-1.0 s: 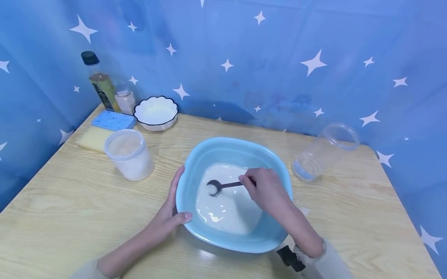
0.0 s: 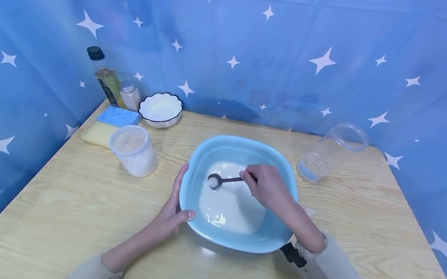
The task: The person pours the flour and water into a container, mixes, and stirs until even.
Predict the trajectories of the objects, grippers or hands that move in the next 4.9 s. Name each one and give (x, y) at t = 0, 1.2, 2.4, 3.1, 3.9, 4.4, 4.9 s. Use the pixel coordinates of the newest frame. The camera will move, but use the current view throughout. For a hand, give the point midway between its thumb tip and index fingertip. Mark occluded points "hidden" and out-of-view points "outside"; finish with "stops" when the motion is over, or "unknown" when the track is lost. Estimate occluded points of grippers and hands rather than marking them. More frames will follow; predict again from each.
dark brown spoon: (229, 180) (234, 180) (234, 191) (252, 191) (247, 204) (252, 197) (245, 206)
right hand: (248, 182) (256, 180) (257, 194) (271, 184) (267, 195) (272, 188) (261, 196)

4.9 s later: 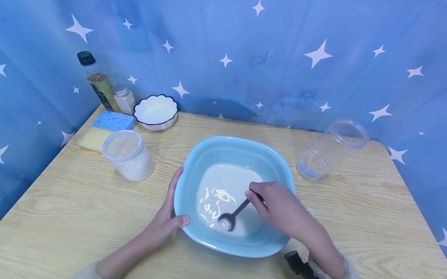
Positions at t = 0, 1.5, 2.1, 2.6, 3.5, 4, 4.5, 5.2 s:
dark brown spoon: (240, 209) (260, 192) (273, 194) (270, 174) (269, 179) (262, 173) (267, 185) (250, 168)
right hand: (256, 199) (276, 183) (288, 185) (285, 175) (286, 183) (283, 176) (289, 186) (271, 174)

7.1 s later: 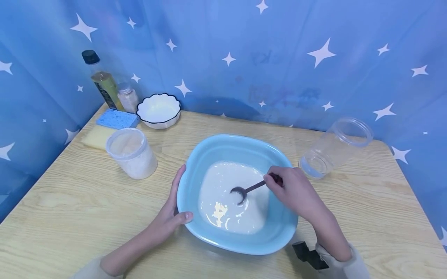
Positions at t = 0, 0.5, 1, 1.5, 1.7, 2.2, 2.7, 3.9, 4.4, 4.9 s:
dark brown spoon: (253, 188) (252, 189) (243, 199) (247, 196) (234, 207) (244, 202) (242, 204) (259, 203) (255, 204) (272, 203)
right hand: (270, 183) (271, 183) (262, 193) (261, 193) (255, 199) (262, 195) (260, 197) (274, 195) (272, 191) (290, 194)

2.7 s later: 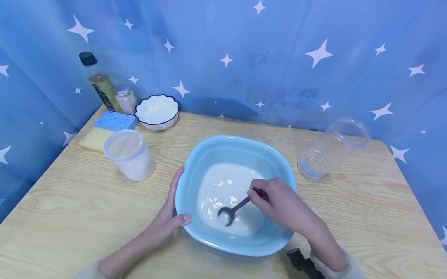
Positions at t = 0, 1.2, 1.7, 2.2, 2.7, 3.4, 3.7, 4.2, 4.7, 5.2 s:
dark brown spoon: (240, 205) (258, 204) (253, 205) (270, 204) (272, 202) (267, 174) (260, 168) (257, 164) (271, 174) (268, 173)
right hand: (259, 197) (272, 196) (270, 192) (288, 195) (288, 195) (283, 177) (275, 171) (277, 167) (290, 172) (283, 170)

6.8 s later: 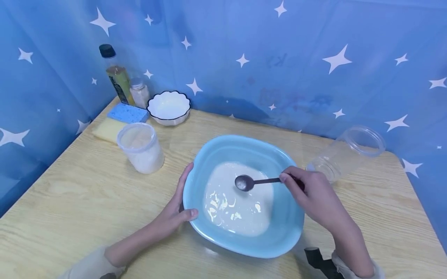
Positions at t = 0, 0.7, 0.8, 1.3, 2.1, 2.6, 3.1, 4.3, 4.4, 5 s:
dark brown spoon: (262, 181) (234, 203) (230, 207) (257, 192) (231, 198) (264, 195) (267, 186) (248, 182) (248, 184) (250, 186)
right hand: (285, 183) (254, 200) (250, 203) (273, 192) (251, 199) (280, 198) (287, 188) (268, 184) (269, 186) (270, 189)

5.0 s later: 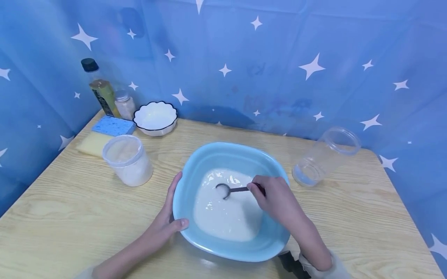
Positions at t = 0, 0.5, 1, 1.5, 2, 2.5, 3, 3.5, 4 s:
dark brown spoon: (237, 190) (240, 196) (248, 206) (226, 202) (265, 204) (219, 212) (230, 215) (249, 205) (264, 205)
right hand: (257, 192) (256, 192) (265, 202) (246, 203) (284, 203) (239, 212) (250, 213) (271, 208) (284, 204)

